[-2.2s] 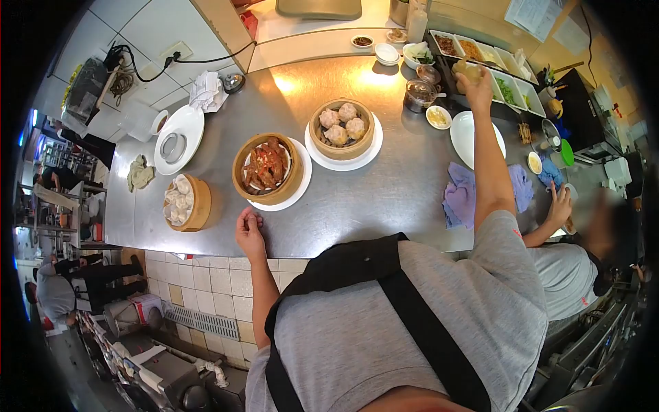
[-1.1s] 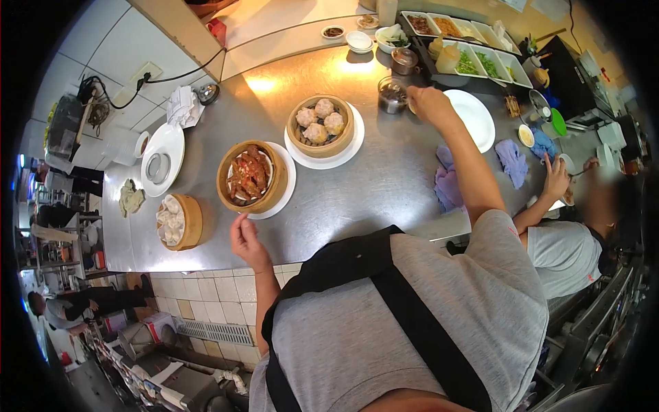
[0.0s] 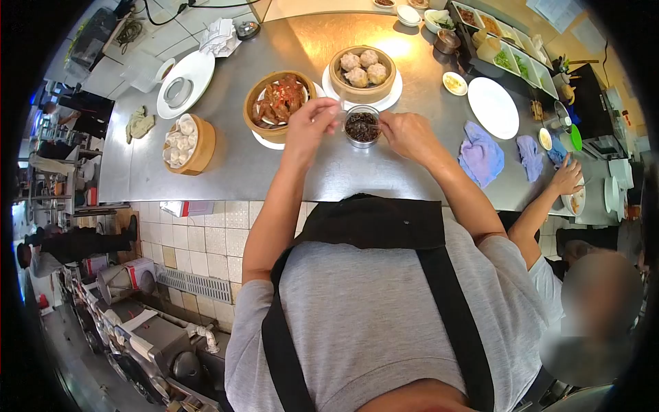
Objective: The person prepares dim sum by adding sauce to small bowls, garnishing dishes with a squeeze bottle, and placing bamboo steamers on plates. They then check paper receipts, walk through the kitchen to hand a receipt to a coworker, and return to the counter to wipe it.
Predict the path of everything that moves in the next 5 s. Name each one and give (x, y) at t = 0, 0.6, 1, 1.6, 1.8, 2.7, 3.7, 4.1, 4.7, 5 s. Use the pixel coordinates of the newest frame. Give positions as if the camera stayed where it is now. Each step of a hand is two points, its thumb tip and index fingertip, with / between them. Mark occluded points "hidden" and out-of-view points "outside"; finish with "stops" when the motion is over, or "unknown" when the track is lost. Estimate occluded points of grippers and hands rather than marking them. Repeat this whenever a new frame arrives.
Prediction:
yellow squeeze bottle: (489, 48) (489, 48) (489, 48) (489, 48) (489, 48) (489, 48) (414, 49) (415, 50) (333, 57) (218, 103)
glass jar of dark condiment: (361, 128) (363, 128) (363, 128) (363, 128) (363, 128) (368, 129) (377, 129) stops
clear round jar lid: (339, 115) (248, 164) (237, 174) (251, 150) (305, 129) (369, 121) (379, 120) stops
small clear condiment spoon: (378, 122) (377, 113) (287, 86) (303, 78) (371, 109) (403, 115) stops
left hand: (335, 110)/(337, 106) (238, 172)/(242, 164) (227, 183)/(231, 176) (239, 156)/(243, 150) (294, 130)/(297, 124) (372, 122)/(364, 118) (378, 134)/(359, 102) (314, 155)/(306, 141) (258, 185)/(253, 177) (243, 215)/(237, 208)
right hand: (383, 126)/(387, 126) (394, 106)/(393, 112) (301, 81)/(303, 79) (325, 76)/(323, 79) (382, 100)/(384, 101) (406, 101)/(408, 107) (410, 49)/(400, 36) (404, 45)/(401, 44) (309, 77)/(311, 50) (205, 120)/(200, 107)

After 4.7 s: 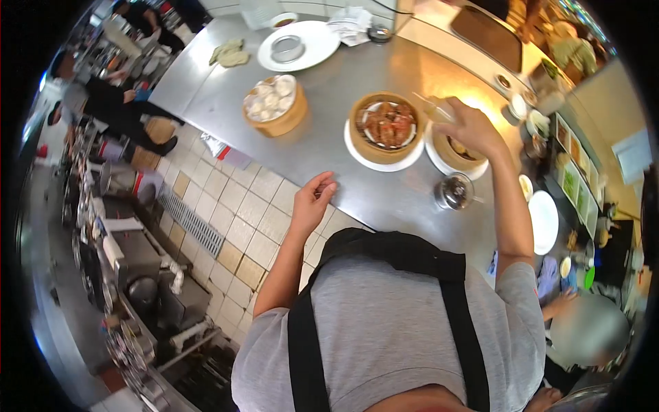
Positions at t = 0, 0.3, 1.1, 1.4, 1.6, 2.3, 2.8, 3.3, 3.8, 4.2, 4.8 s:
yellow squeeze bottle: (455, 117) (336, 90) (314, 83) (357, 81) (486, 79) (563, 177) stops
bamboo steamer of chicken feet: (387, 127) (387, 127) (387, 127) (387, 127) (387, 127) (390, 111) (389, 110) (411, 67) (426, 41) (434, 30) (434, 30)
white round plate: (384, 138) (384, 138) (384, 138) (384, 138) (384, 138) (388, 125) (388, 123) (409, 79) (425, 52) (432, 38) (432, 38)
bamboo steamer of four siomai: (459, 147) (459, 147) (459, 147) (459, 147) (459, 147) (459, 147) (460, 140) (468, 100) (472, 79) (482, 32) (482, 32)
white round plate: (455, 153) (455, 153) (455, 153) (455, 153) (455, 153) (455, 153) (455, 147) (463, 108) (468, 86) (479, 37) (479, 37)
left hand: (333, 187)/(330, 176) (302, 204)/(298, 194) (268, 197)/(268, 188) (315, 170)/(320, 162) (344, 158)/(349, 154) (354, 136)/(362, 135) (362, 140)/(362, 133) (387, 83)/(387, 84) (406, 46)/(405, 54) (409, 73)/(409, 70) (392, 174)/(396, 168)
right hand: (436, 128)/(445, 102) (320, 99)/(320, 84) (291, 95)/(293, 83) (335, 78)/(346, 63) (483, 76)/(501, 61) (571, 172)/(579, 175) (482, 170)/(480, 167) (488, 127)/(490, 127) (492, 101)/(491, 99) (478, 118)/(475, 106) (569, 212)/(575, 207)

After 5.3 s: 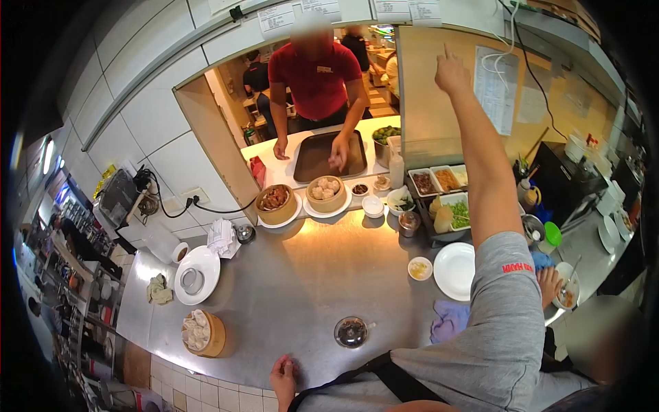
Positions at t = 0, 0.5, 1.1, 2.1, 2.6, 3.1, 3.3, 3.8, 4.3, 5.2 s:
bamboo steamer of white dumplings: (203, 334) (203, 334) (203, 334) (203, 334) (203, 334) (203, 334) (203, 334) (215, 333) (305, 280) (327, 280)
white round plate: (458, 271) (458, 271) (458, 271) (458, 271) (458, 271) (471, 263) (489, 259) (357, 274) (328, 283) (329, 289)
white paper receipt: (426, 11) (392, 88) (241, 294) (193, 222) (223, 234) stops
left hand: (289, 363)/(288, 358) (291, 347)/(284, 338) (245, 298)/(248, 285) (196, 222)/(193, 214) (208, 230)/(206, 227) (165, 343)/(163, 339) (184, 351)/(189, 351) (198, 343)/(201, 345) (277, 288)/(281, 282) (272, 387)/(258, 379)
right hand: (444, 68)/(444, 60) (392, 89)/(403, 73) (344, 315)/(338, 306) (400, 339)/(401, 327) (421, 327)/(424, 319) (491, 274)/(494, 274) (512, 253)/(520, 247) (379, 258)/(383, 249) (352, 275)/(355, 268) (404, 369)/(408, 375)

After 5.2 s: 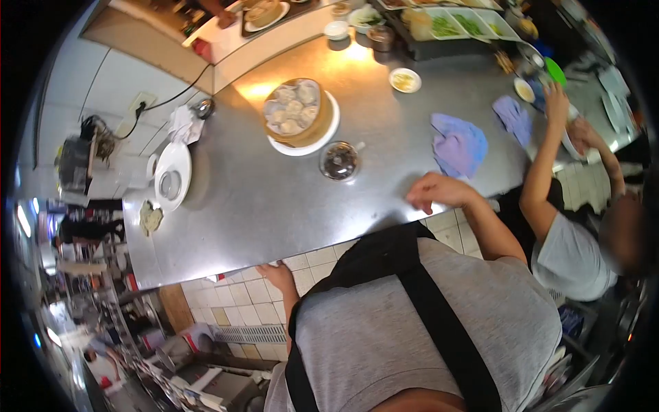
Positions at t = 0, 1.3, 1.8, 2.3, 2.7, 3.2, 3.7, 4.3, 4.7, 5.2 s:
glass jar of dark condiment: (339, 162) (339, 162) (339, 162) (339, 162) (339, 162) (339, 162) (339, 162) (341, 126) (355, 91) (355, 91)
clear round jar lid: (339, 159) (339, 159) (339, 159) (339, 159) (339, 159) (339, 159) (339, 159) (338, 120) (353, 85) (353, 85)
bamboo steamer of white dumplings: (297, 112) (297, 112) (297, 112) (297, 112) (291, 114) (272, 69) outside stops
white round plate: (305, 124) (305, 124) (305, 124) (305, 124) (298, 126) (277, 81) outside stops
long rack with brown encrusted edge: hidden (402, 239) (384, 246) (369, 235) (319, 249) hidden hidden hidden hidden hidden
left hand: (277, 259)/(261, 256) (317, 282)/(312, 268) (315, 278)/(307, 264) (314, 259)/(304, 253) (313, 255)/(307, 250) (309, 251)/(296, 239) (298, 251)/(278, 243) (239, 249)/(215, 255) (257, 226)/(233, 223) (258, 223)/(233, 220)
right hand: (411, 198)/(418, 206) (425, 236)/(416, 239) (372, 224)/(370, 218) (376, 154)/(375, 144) (333, 115)/(334, 114) (303, 73)/(302, 78) (307, 109)/(300, 105) (351, 140)/(319, 120) unknown

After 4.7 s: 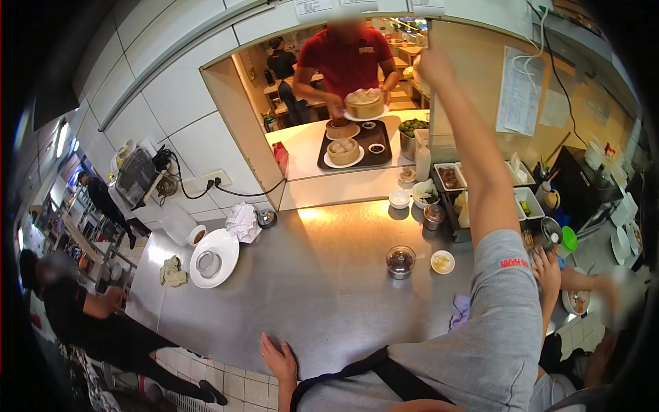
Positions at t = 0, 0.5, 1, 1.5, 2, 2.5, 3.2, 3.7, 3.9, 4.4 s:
white paper receipt: (426, 6) (371, 57) (258, 307) (222, 199) (241, 217) stops
white paper receipt: (359, 5) (359, 5) (359, 5) (359, 5) (359, 5) (359, 5) (359, 5) (359, 5) (356, 1) (437, 2)
printed paper order slip: hidden hidden hidden hidden (107, 175) (153, 227) (249, 302) (244, 311) (250, 307) (254, 305)
curled paper order slip: hidden hidden hidden hidden (114, 164) (155, 212) (233, 279) (220, 299) (220, 301) hidden
left hand: (284, 346)/(264, 335) (286, 344)/(265, 333) (264, 311)/(264, 300) (226, 201)/(219, 193) (161, 174)/(158, 165) (115, 160)/(108, 158) (248, 306)/(248, 291) (246, 319)/(227, 304) (250, 318)/(236, 301) (252, 317)/(241, 300)
right hand: (422, 64)/(426, 60) (377, 100)/(378, 82) (303, 325)/(292, 312) (287, 310)/(283, 292) unknown

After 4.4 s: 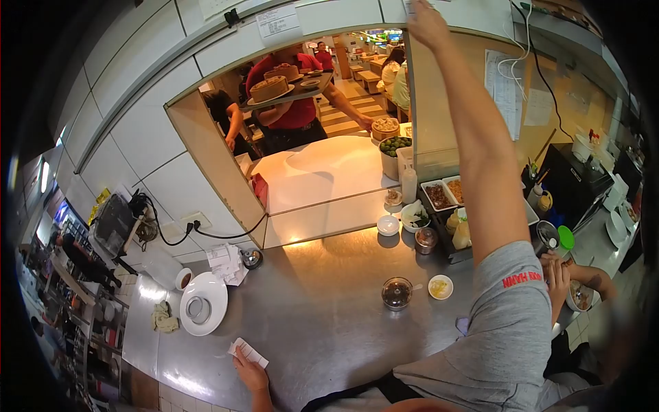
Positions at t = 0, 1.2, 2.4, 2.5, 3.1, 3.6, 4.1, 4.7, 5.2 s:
white paper receipt: (414, 9) (427, 14) (427, 14) (427, 14) hidden hidden hidden hidden hidden
printed paper order slip: (250, 354) (250, 356) (334, 391) (332, 390) (331, 377) (326, 374) (330, 381) (324, 378) (325, 378)
curled paper order slip: hidden hidden (293, 385) (292, 387) (300, 366) (310, 359) (321, 345) (310, 365) (313, 366)
left hand: (250, 364)/(236, 348) (251, 364)/(236, 350) (311, 388)/(316, 378) (312, 388)/(314, 379) (320, 374)/(320, 364) (329, 371)/(329, 361) (324, 380)/(327, 370) (311, 370)/(315, 363) (309, 369)/(316, 362)
right hand: (405, 18)/(408, 7) (343, 62)/(351, 40) (335, 385)/(331, 377) (335, 384)/(329, 372) (333, 368)/(326, 348) (326, 371)/(317, 358) (336, 344)/(328, 343) (333, 362)/(324, 348) (330, 362)/(329, 354)

